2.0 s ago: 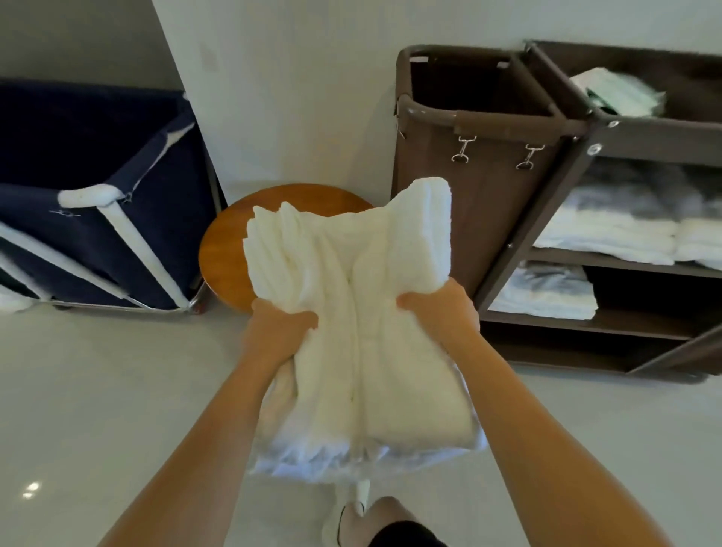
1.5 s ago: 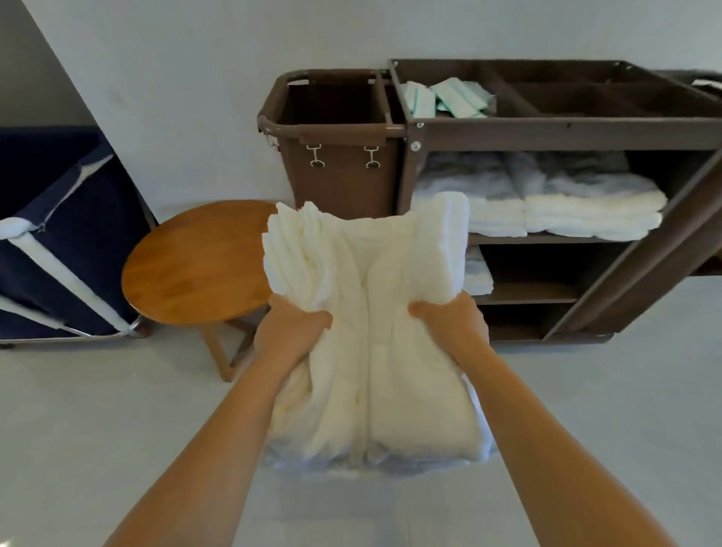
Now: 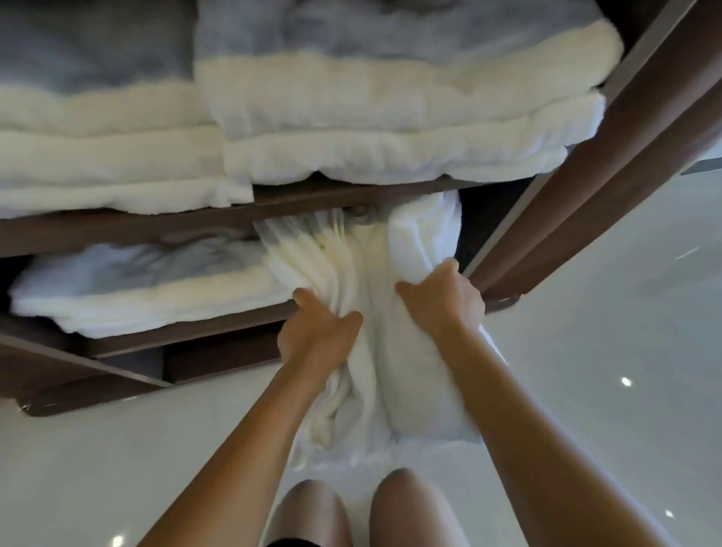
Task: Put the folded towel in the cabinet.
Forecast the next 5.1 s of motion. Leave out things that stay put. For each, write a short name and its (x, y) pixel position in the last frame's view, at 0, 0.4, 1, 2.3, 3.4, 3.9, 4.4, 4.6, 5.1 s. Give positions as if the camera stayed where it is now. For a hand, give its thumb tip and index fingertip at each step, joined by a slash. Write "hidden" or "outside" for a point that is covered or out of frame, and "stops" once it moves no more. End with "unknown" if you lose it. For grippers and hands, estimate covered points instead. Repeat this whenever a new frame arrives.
folded white towel: (378, 327) (373, 279) (376, 261) (388, 287) (380, 258) (371, 222) (353, 242) (353, 242) hidden
left hand: (349, 308)/(306, 289) (340, 234)/(307, 226) (327, 229)/(289, 209) (315, 313)/(280, 304) (263, 269)/(258, 244) (266, 266)/(262, 246) (220, 308)/(204, 272) outside unknown
right hand: (406, 282)/(436, 279) (379, 225)/(410, 210) (407, 209)/(424, 170) (322, 346)/(325, 288) (373, 298)/(341, 273) (361, 288)/(339, 245) (254, 320)/(242, 270) (77, 342)/(46, 258) unknown

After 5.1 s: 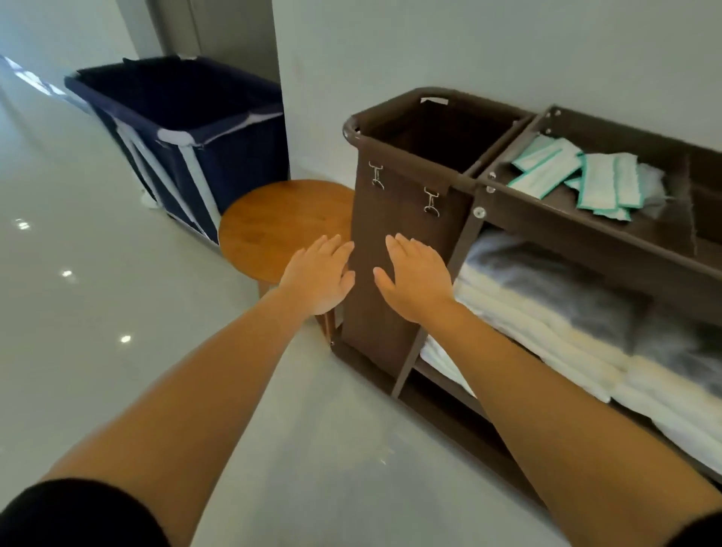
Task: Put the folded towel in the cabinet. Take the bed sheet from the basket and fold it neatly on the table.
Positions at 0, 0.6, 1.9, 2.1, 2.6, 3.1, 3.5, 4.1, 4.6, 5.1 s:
left hand: (356, 266)/(353, 235) (214, 163)/(217, 144) (128, 76)/(132, 71) (144, 77)/(149, 72) (191, 105)/(199, 105) (233, 144)/(245, 143) (253, 171)/(266, 168) (260, 191)/(272, 186) (259, 194)/(272, 188) (250, 191)/(259, 192)
right hand: (376, 265)/(388, 232) (230, 170)/(255, 151) (152, 87)/(164, 79) (168, 91)/(180, 85) (201, 116)/(213, 114) (236, 150)/(249, 150) (257, 180)/(271, 175) (269, 201)/(281, 193) (268, 202)/(273, 203) (251, 187)/(254, 189)

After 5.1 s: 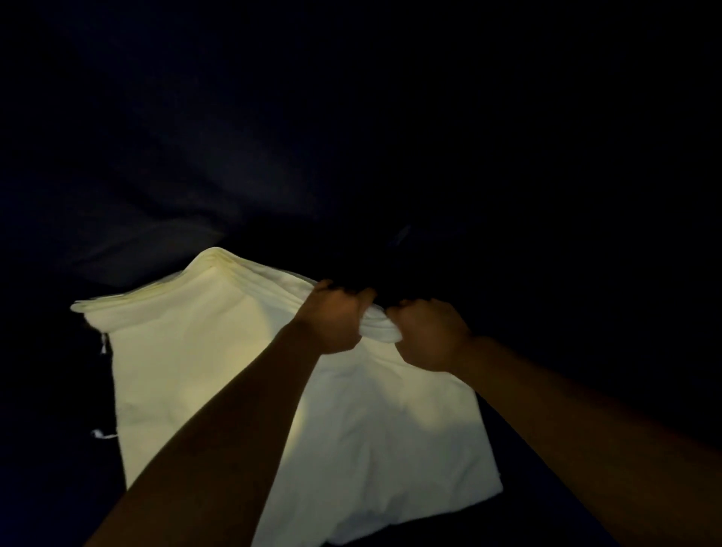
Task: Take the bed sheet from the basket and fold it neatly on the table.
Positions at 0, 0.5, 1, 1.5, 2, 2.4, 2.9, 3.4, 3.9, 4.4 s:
white bed sheet: (305, 406) (301, 465) outside hidden hidden hidden hidden hidden hidden hidden
left hand: (359, 321)/(373, 291) (312, 387)/(312, 359) unknown
right hand: (393, 327)/(386, 312) (384, 426)/(386, 396) unknown

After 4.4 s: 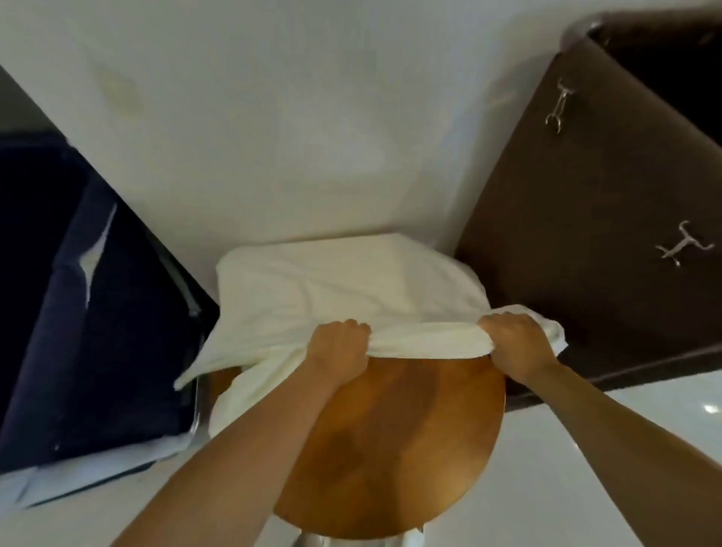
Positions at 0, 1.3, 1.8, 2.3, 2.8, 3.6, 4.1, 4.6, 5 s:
white bed sheet: (361, 302) (359, 346) (356, 349) (380, 397) (375, 353) (344, 332) (355, 339) stops
left hand: (359, 340)/(363, 329) (300, 424)/(302, 391) (308, 411)/(307, 394) (287, 423)/(297, 402) (312, 324)/(318, 309) (312, 295)/(299, 297) (368, 326)/(359, 315) (384, 322)/(377, 299) (436, 355)/(420, 339)
right hand: (494, 336)/(481, 326) (413, 406)/(404, 403) (421, 405)/(412, 395) (430, 401)/(416, 386) (417, 329)/(420, 319) (397, 297)/(401, 299) (380, 295)/(385, 284) (438, 310)/(448, 292) (468, 367)/(477, 352)

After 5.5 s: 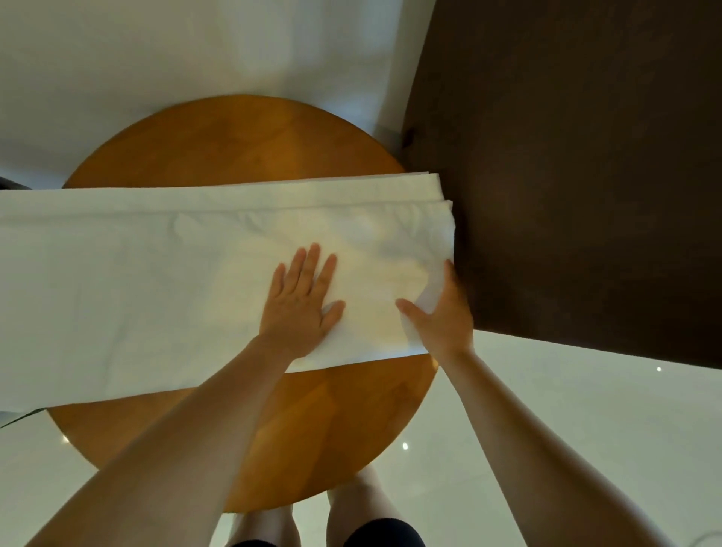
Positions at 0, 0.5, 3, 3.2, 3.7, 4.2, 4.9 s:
white bed sheet: (220, 288) (216, 287) (76, 288) (90, 286) (144, 276) stops
left hand: (342, 298)/(328, 252) (342, 298)/(334, 251) (43, 240)/(20, 236) (40, 222)/outside (50, 216)/(52, 220) (80, 262)/(52, 223) (93, 264)/(61, 256)
right hand: (396, 293)/(444, 258) (396, 278)/(414, 268) outside/(26, 313) outside/(64, 332) (33, 374)/(85, 317) (125, 317)/(151, 271) (176, 281)/(259, 219)

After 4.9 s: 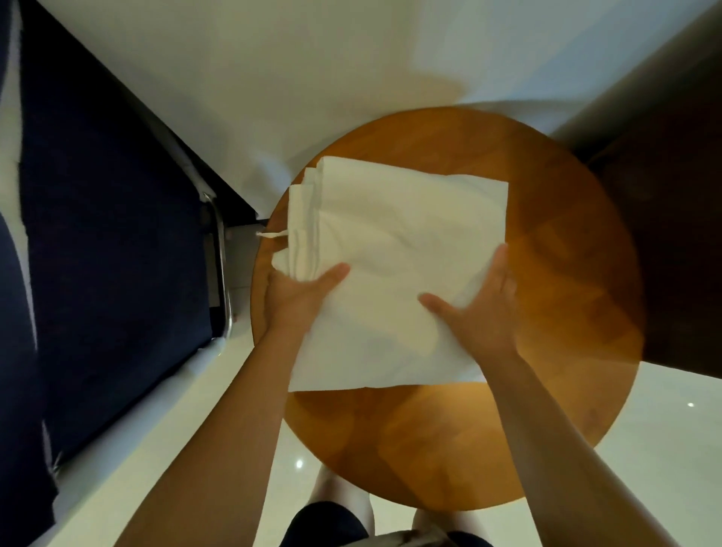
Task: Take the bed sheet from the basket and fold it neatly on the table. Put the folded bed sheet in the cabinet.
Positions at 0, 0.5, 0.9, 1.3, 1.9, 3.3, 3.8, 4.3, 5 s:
white bed sheet: (395, 276) (416, 297) (468, 377) (595, 524) outside outside (721, 313) (702, 311) (690, 300)
left hand: (344, 263)/(294, 249) (362, 294)/(335, 284) (421, 388)/(372, 371) outside/(456, 491) outside outside (688, 311)/(667, 305) (708, 331)/(691, 311) (662, 319)/(681, 293)
right hand: (421, 289)/(502, 238) (465, 300)/(481, 279) (520, 356)/(526, 327) (663, 484)/(674, 414) outside outside outside outside (703, 310)/(710, 286)

